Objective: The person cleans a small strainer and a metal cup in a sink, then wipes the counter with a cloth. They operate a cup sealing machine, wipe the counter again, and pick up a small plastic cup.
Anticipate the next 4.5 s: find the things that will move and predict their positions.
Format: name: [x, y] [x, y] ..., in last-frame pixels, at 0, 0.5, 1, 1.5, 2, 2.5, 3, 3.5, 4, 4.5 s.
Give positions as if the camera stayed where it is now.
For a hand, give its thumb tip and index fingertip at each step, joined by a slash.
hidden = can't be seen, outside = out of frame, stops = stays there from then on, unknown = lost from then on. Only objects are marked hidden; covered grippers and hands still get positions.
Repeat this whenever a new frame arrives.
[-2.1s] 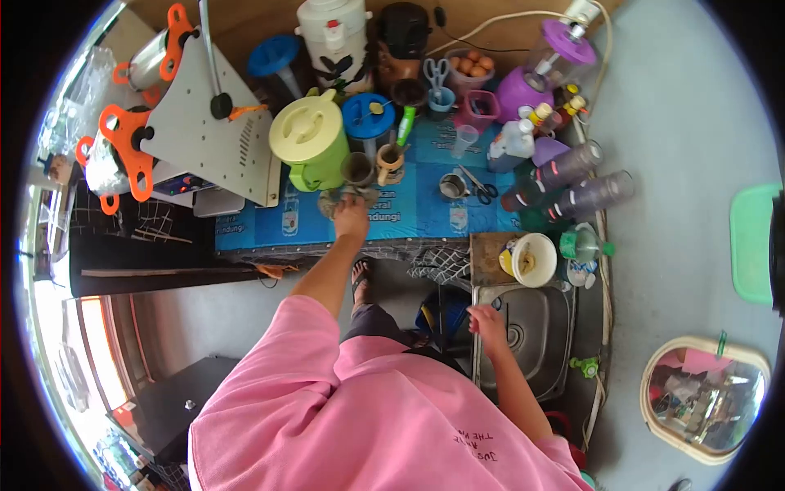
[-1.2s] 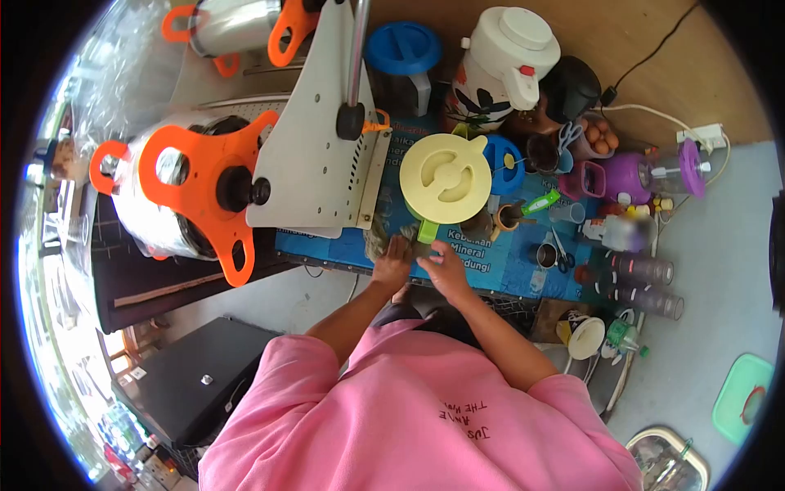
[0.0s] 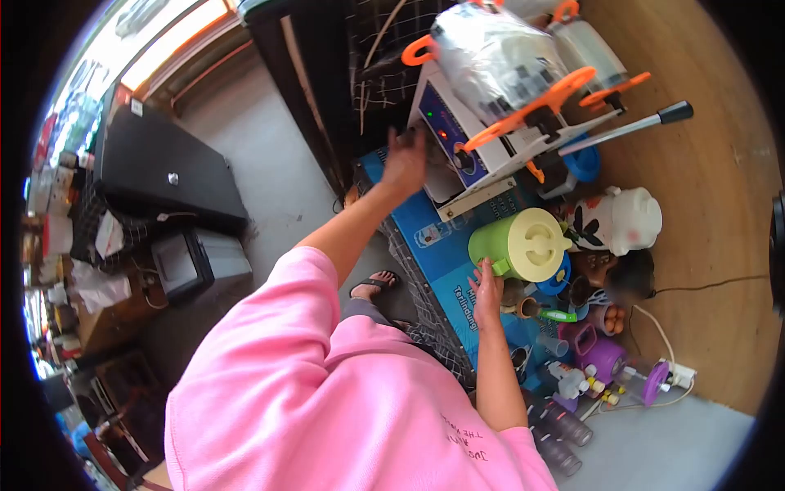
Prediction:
grey-brown wiping cloth: [410, 139] [430, 166] [406, 198] [419, 224] [415, 180] [403, 170] [420, 174] [422, 183] [423, 193] [439, 253]
left hand: [419, 156]/[419, 126] [429, 179]/[431, 149] [393, 193]/[397, 174] [409, 221]/[415, 196] [427, 191]/[426, 173] [401, 179]/[400, 167] [422, 188]/[423, 182] [435, 178]/[437, 168] [419, 188]/[419, 175] [426, 257]/[444, 242]
right hand: [487, 257]/[482, 256] [486, 257]/[484, 256] [484, 259]/[484, 257] [487, 262]/[483, 261] [483, 266]/[483, 262] [483, 265]/[483, 263] [481, 265]/[483, 263] [482, 266]/[485, 266] [481, 266]/[482, 265] [500, 276]/[489, 286]

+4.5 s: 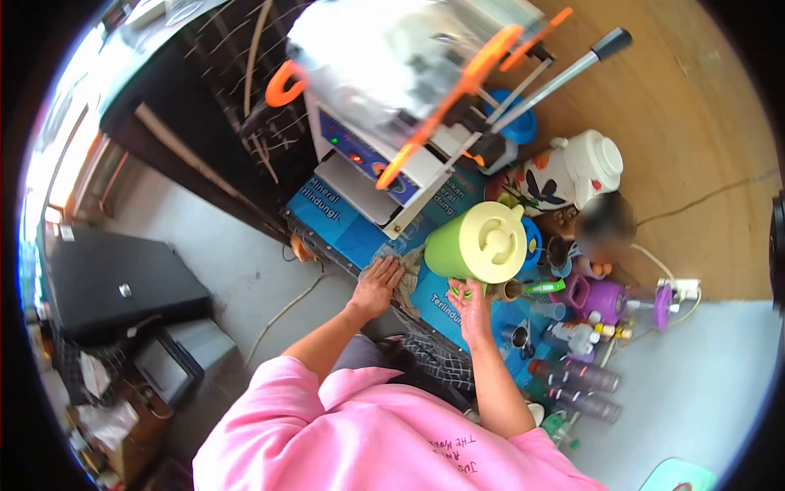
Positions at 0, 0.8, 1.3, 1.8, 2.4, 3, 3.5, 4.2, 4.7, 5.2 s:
grey-brown wiping cloth: [401, 273] hidden hidden hidden hidden [415, 241] [479, 203] [469, 214] [451, 192] [447, 191]
green pitcher with cream lid: [478, 244] [478, 244] [478, 244] [478, 244] [478, 244] [475, 287] [480, 309] [481, 307] stops
grey translucent cup: hidden hidden [490, 291] [497, 302] [507, 331] stops
left hand: [389, 282]/[402, 260] [414, 245]/[423, 224] unknown
right hand: [471, 278]/[464, 291] [462, 315]/[472, 302] [464, 289]/[473, 291] [475, 301]/[496, 297] [473, 339]/[488, 339] [465, 330]/[462, 325] [470, 347]/[468, 340] [472, 349]/[472, 338] stops

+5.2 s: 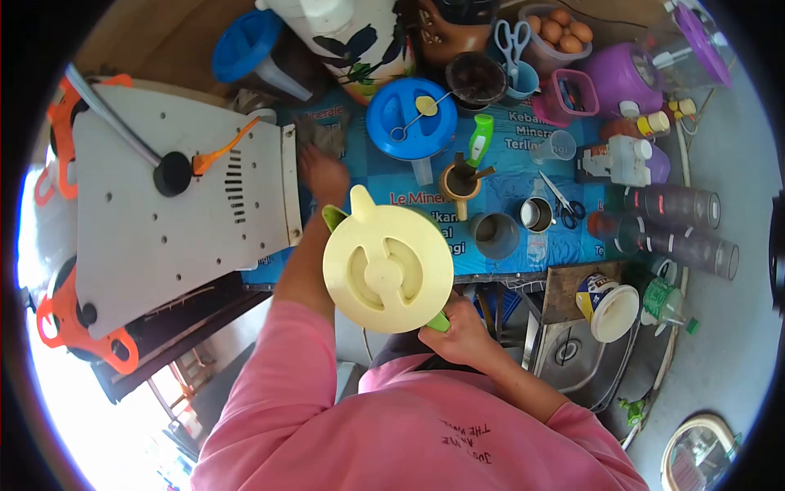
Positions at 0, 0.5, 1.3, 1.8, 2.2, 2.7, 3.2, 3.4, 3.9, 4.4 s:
grey-brown wiping cloth: [321, 139] [323, 181] [336, 262] [344, 257] [360, 238] [357, 239] [365, 235] [366, 231] [373, 224] [403, 219]
green pitcher with cream lid: [388, 266] [391, 262] [308, 155] [297, 150] stops
small clear jug with blue lid: [412, 122] [412, 122] [412, 122] [412, 122] [412, 122] [410, 123] [394, 125] stops
tan mug holding a green-handled utensil: [460, 183] [460, 183] [460, 183] [460, 183] [460, 183] [460, 183] [460, 183] [460, 183] [455, 184] [445, 239]
left hand: [330, 155]/[307, 141] [328, 204]/[308, 188] [331, 279]/[332, 252] [355, 266]/[351, 232] [358, 256]/[354, 221] [361, 255]/[353, 222] [362, 258]/[357, 220] [363, 258]/[359, 218] [372, 248]/[369, 206] [399, 242]/[401, 197]
right hand: [424, 326]/[410, 306] [418, 323]/[413, 313] [292, 224]/[298, 233] [293, 235]/[302, 218] [415, 186]/[433, 167] [389, 179]/[407, 169] [374, 194]/[394, 184] [404, 243]/[427, 219] [442, 202]/[448, 199] [443, 255]/[443, 264]

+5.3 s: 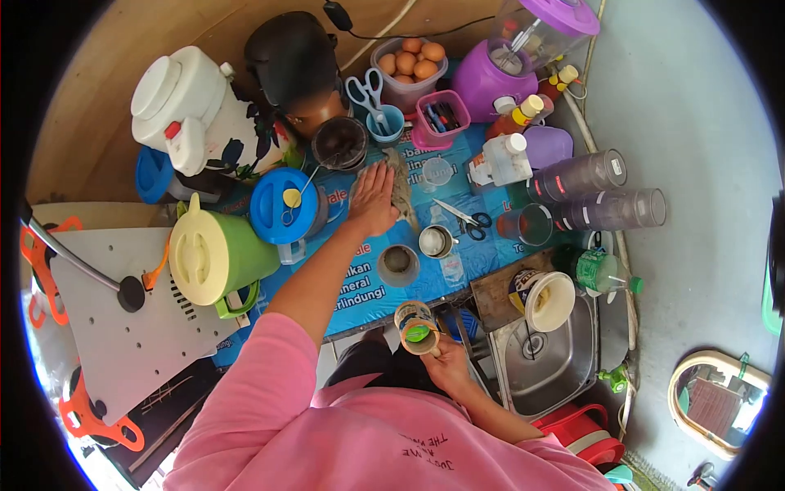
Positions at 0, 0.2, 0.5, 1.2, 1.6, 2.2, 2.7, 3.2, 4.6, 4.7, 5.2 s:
grey-brown wiping cloth: [392, 184] [400, 181] [375, 223] [375, 196] [349, 250] [302, 322] [305, 322] hidden [395, 242] [399, 235] [390, 259]
grey translucent cup: [397, 264] [397, 264] [397, 264] [397, 264] [397, 264] [397, 264] [397, 264] [389, 246] [381, 171] stops
tan mug holding a green-handled utensil: [417, 329] [422, 327] [423, 329] [409, 333] [380, 328] [349, 218] [339, 196] stops
small clear plastic measuring cup: [435, 172] [435, 172] [435, 172] [435, 172] [435, 172] [435, 172] [435, 172] [435, 172] [474, 201] [488, 206] [443, 260]
left hand: [393, 204]/[388, 165] [400, 191]/[396, 154] [360, 243]/[371, 211] [371, 204]/[360, 176] [337, 266]/[339, 238] [304, 345]/[294, 314] [307, 344]/[296, 312] unknown
right hand: [419, 345]/[415, 336] [423, 344]/[420, 335] [424, 345]/[419, 337] [414, 348]/[411, 342] [386, 341]/[387, 340] [341, 232]/[343, 239] [333, 260]/[345, 254] [370, 251]/[401, 233] [466, 201]/[485, 175] [479, 212]/[498, 187] [444, 272]/[452, 249]

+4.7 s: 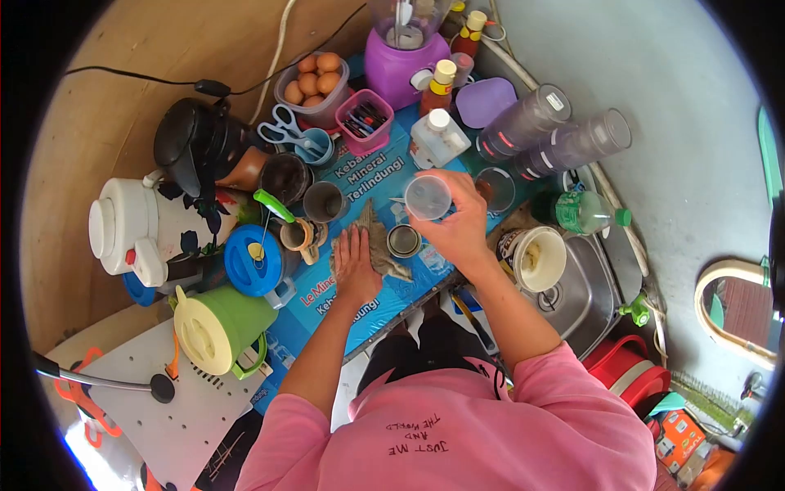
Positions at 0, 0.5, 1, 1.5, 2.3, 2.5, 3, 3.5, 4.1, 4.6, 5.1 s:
grey-brown wiping cloth: [369, 245] [368, 271] [368, 272] [381, 238] [407, 166] [410, 159] [381, 171] [376, 165] [380, 208] [373, 212] [348, 305]
small clear plastic measuring cup: [427, 198] [417, 256] [415, 231] [428, 242] [435, 242] [434, 243] [434, 244] [434, 244] [433, 241] [441, 221] [330, 163]
small metal cup: [404, 241] [404, 241] [404, 241] [427, 243] [433, 240] [432, 242] [433, 242] [432, 244] [433, 240] [438, 219] [338, 169]
left hand: [374, 268]/[362, 228] [366, 296]/[364, 258] [365, 298]/[358, 259] [386, 249]/[372, 216] [408, 167]/[403, 137] [413, 155]/[410, 127] [382, 174]/[363, 150] [372, 165]/[352, 145] [379, 212]/[365, 183] [370, 224]/[360, 195] [354, 323]/[340, 292]
right hand: [415, 211]/[423, 180] [419, 268]/[418, 244] [393, 241]/[403, 218] [413, 248]/[425, 228] [420, 249]/[431, 228] [419, 251]/[429, 229] [420, 251]/[431, 228] [419, 252]/[430, 228] [418, 245]/[426, 228] [413, 226]/[424, 210] [327, 181]/[342, 154]

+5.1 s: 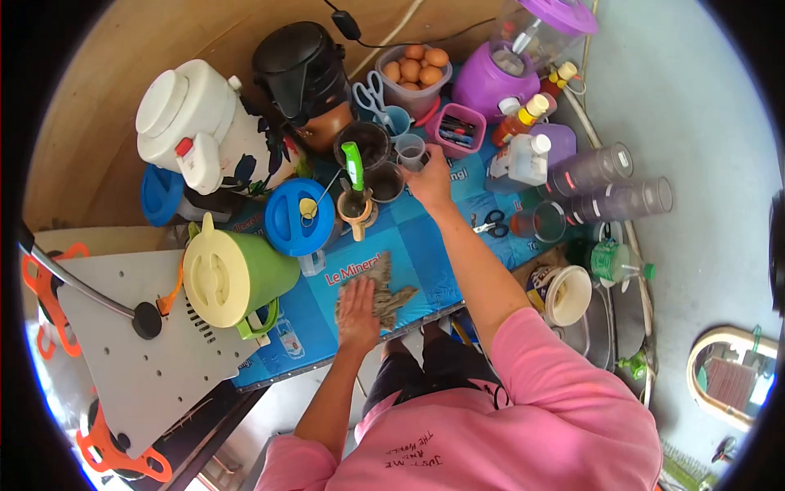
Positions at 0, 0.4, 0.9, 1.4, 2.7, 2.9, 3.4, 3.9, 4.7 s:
grey-brown wiping cloth: [375, 295] [367, 297] [368, 290] [368, 290] [368, 290] [368, 290] [376, 285] [472, 196] [464, 270]
black-handled scissors: [489, 226] [472, 232] [494, 235] [485, 266] [434, 424] [464, 419] [495, 368] [507, 360] [489, 353]
left hand: [376, 315]/[373, 279] [371, 315]/[356, 280] [469, 239]/[461, 226] [423, 295]/[422, 287] [344, 474]/[342, 474] [354, 444]/[351, 440] [385, 310]/[368, 287] [477, 181]/[478, 161] [457, 276]/[469, 261]
right hand: [400, 165]/[422, 146] [471, 229]/[482, 205] [490, 243]/[501, 234] [483, 265]/[481, 257] [430, 438]/[421, 425] [466, 436]/[460, 425] [506, 376]/[500, 368] [518, 364]/[515, 354] [499, 360]/[497, 351]

